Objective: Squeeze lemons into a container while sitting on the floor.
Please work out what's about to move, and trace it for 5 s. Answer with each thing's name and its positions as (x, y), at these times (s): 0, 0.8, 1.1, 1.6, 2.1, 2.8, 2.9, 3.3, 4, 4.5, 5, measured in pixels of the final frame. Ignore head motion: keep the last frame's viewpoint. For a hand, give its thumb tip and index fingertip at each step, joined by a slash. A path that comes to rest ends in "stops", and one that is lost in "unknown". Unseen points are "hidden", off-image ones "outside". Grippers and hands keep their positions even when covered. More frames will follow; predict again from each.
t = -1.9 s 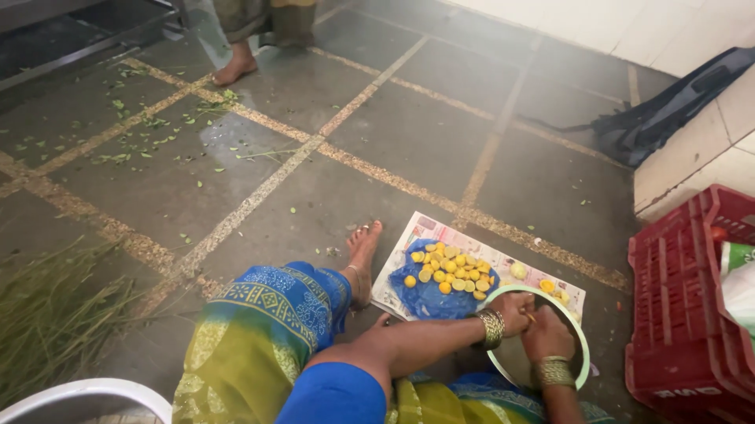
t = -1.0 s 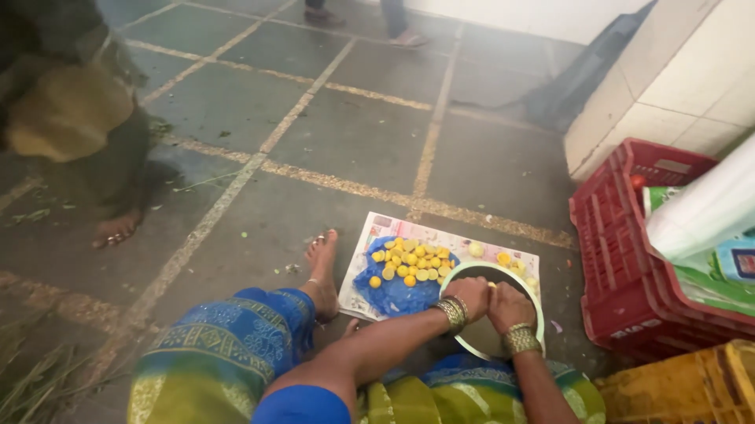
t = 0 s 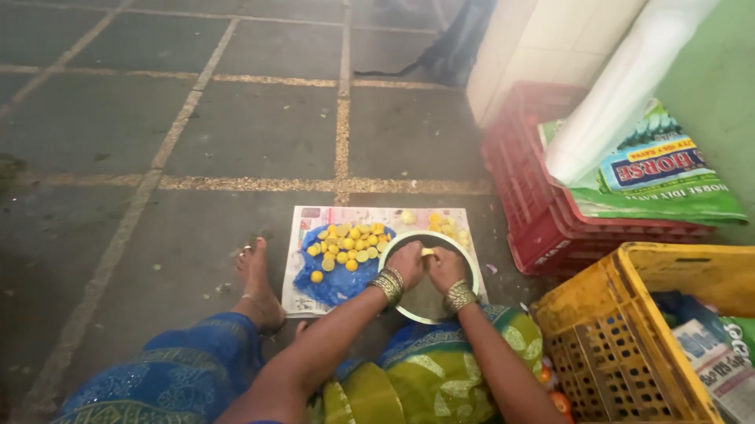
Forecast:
yellow lemon half: (427, 252) (426, 248) (436, 249) (439, 248) (441, 246) (481, 249) (466, 244) hidden hidden hidden hidden
left hand: (425, 255)/(420, 252) (421, 256)/(417, 252) (427, 253)/(426, 246) (425, 257)/(430, 245) (435, 256)/(431, 251) (367, 276)/(370, 270) (365, 280)/(369, 272) (363, 270)/(360, 257) (422, 245)/(426, 243) (426, 250)/(422, 249) (425, 255)/(422, 250)
right hand: (429, 253)/(432, 257) (430, 253)/(434, 259) (436, 255)/(440, 253) (435, 254)/(440, 254) (438, 252)/(441, 256) (481, 233)/(478, 235) (474, 235)/(470, 237) (477, 218)/(476, 219) (424, 246)/(423, 239) (426, 251)/(426, 250) (426, 260)/(430, 257)

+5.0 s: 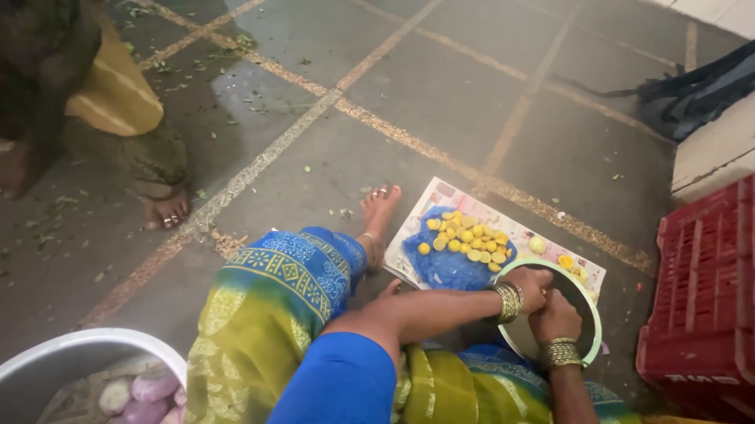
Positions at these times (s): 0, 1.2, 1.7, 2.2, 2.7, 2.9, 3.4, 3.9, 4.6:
left hand: (545, 295)/(544, 287) (541, 294)/(526, 295) (541, 292)/(525, 291) (535, 293)/(528, 290) (531, 295)/(528, 291) (531, 293)/(525, 287) (532, 292)/(527, 287) (531, 297)/(536, 290) (532, 286)/(528, 280)
right hand: (539, 298)/(545, 298) (544, 295)/(544, 304) (543, 293)/(542, 302) (542, 292)/(544, 282) (536, 295)/(537, 303) (536, 294)/(538, 303) (542, 295)/(544, 291) (536, 296)/(539, 301) (542, 285)/(546, 277)

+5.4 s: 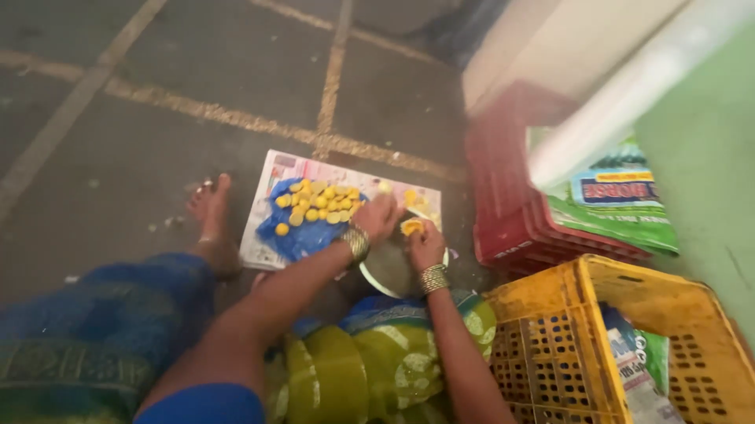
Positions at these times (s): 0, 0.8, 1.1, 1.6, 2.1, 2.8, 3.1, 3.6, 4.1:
yellow lemon half: (412, 226) (421, 236) (427, 250) hidden hidden hidden hidden hidden hidden
yellow lemon half: hidden hidden (360, 182) (424, 220) (416, 231) (405, 228) (409, 227) (416, 224) hidden
left hand: (401, 207)/(391, 209) (318, 223)/(313, 214) (357, 182)/(358, 182) (419, 225)/(422, 222) (413, 234)/(403, 230) (403, 229)/(402, 227) (404, 232)/(398, 232) (407, 229)/(405, 225) (410, 228)/(408, 226)

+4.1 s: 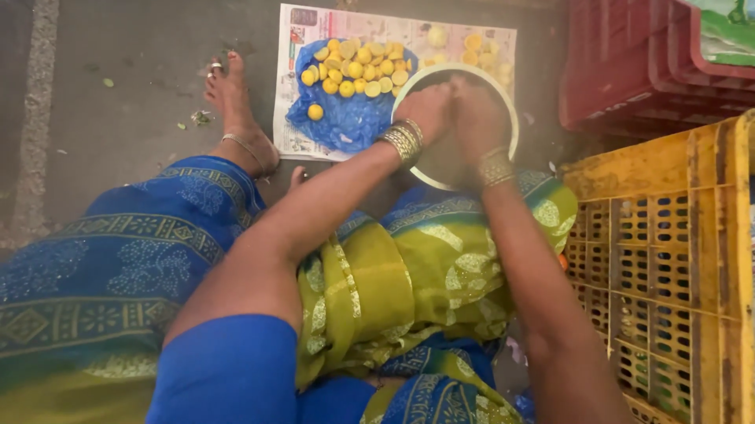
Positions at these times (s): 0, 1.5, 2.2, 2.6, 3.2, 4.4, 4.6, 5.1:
yellow lemon half: hidden hidden (466, 93) (467, 91) (477, 124) hidden hidden hidden
yellow lemon half: (315, 112) (315, 112) (315, 112) (315, 112) hidden (441, 110) (438, 111) (435, 113)
left hand: (449, 100)/(447, 97) (453, 104)/(456, 94) (457, 99)/(451, 92) (448, 105)/(451, 96) (337, 114)/(339, 108) (459, 88)/(461, 88) (457, 100)/(451, 102) (453, 104)/(446, 104)
right hand: (459, 100)/(458, 87) (466, 100)/(470, 107) (467, 100)/(466, 87) (473, 97)/(476, 100) (482, 117)/(473, 119) (459, 94)/(458, 82) (456, 101)/(455, 92) (453, 104)/(459, 104)

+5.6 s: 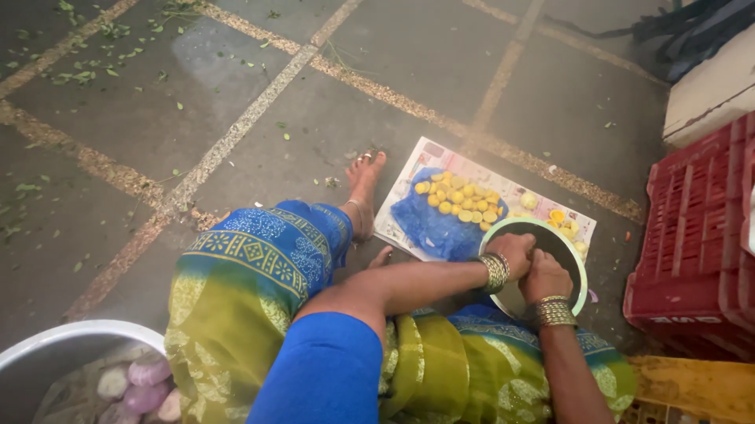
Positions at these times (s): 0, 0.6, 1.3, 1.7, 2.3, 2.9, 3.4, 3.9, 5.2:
yellow lemon half: hidden hidden hidden hidden (546, 253) (552, 253) (549, 256) (566, 258) (564, 250)
left hand: (532, 254)/(528, 250) (536, 258)/(529, 257) (535, 257)/(528, 258) (536, 259)/(537, 252) (535, 253)/(533, 250) (533, 254)/(536, 251) (543, 263)/(540, 256) (560, 261)/(558, 246) (476, 236)/(484, 225)
right hand: (528, 263)/(531, 257) (536, 252)/(537, 240) (542, 250)/(539, 246) (540, 256)/(545, 265) (552, 258)/(550, 250) (549, 259)/(550, 267) (547, 256)/(548, 253) (559, 257)/(567, 263) (575, 278)/(577, 269)

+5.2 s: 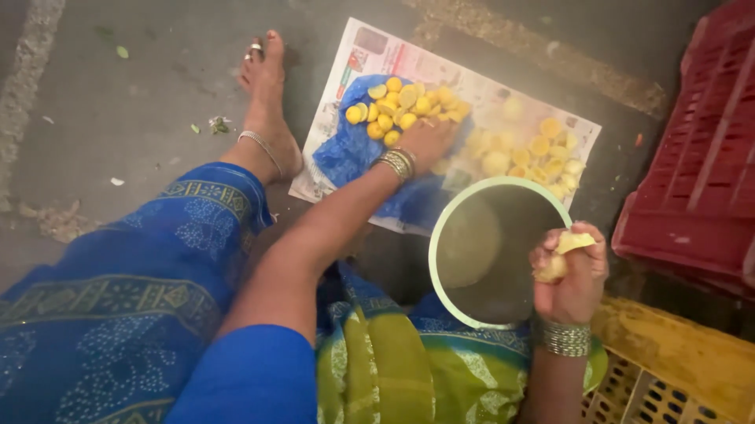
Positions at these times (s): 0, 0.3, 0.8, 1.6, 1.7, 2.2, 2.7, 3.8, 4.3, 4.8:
yellow lemon half: (574, 241) (622, 202) hidden hidden hidden hidden hidden hidden hidden hidden
yellow lemon half: hidden hidden hidden hidden hidden hidden hidden (520, 177) (511, 191) (503, 190)
left hand: (443, 148)/(455, 131) (443, 154)/(457, 138) (452, 175)/(446, 168) (443, 158)/(443, 161) (440, 162)/(440, 160) (451, 147)/(445, 138) (381, 105)/(382, 90) (506, 175)/(523, 159) (501, 195)/(504, 179) (501, 189)/(494, 181)
right hand: (573, 240)/(578, 228) (655, 185)/(637, 197) (516, 137)/(525, 134) (484, 145)/(493, 138) (500, 130)/(506, 128) (454, 161)/(457, 149) (490, 126)/(487, 124) (547, 201)/(552, 193) (518, 204)/(519, 190) (503, 195)/(505, 203)

